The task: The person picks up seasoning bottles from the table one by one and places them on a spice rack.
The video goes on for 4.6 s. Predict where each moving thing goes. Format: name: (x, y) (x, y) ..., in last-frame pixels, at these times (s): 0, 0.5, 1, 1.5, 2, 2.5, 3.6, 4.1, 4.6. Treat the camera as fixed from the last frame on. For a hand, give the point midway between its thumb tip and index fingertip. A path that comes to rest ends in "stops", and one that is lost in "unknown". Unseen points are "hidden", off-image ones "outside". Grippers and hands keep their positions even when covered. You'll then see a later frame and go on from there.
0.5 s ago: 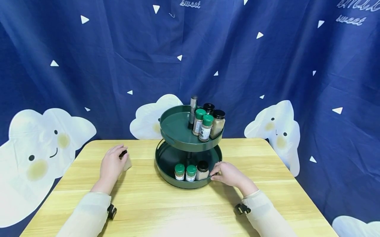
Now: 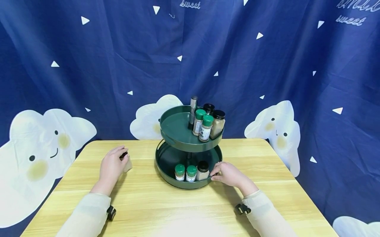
black-capped seasoning jar with beige powder: (126, 162) (127, 163) (129, 165) (132, 166) (135, 167) (139, 167) (146, 166) (153, 165) (160, 165)
left hand: (125, 152) (127, 154) (129, 155) (132, 156) (135, 156) (138, 156) (147, 156) (153, 155) (160, 154)

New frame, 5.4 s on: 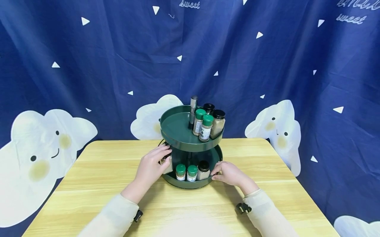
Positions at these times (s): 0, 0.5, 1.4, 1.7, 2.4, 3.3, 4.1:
black-capped seasoning jar with beige powder: (167, 164) (169, 164) (172, 168) stops
left hand: (169, 154) (171, 153) (174, 159) (174, 161) (175, 163) (175, 165) (173, 166)

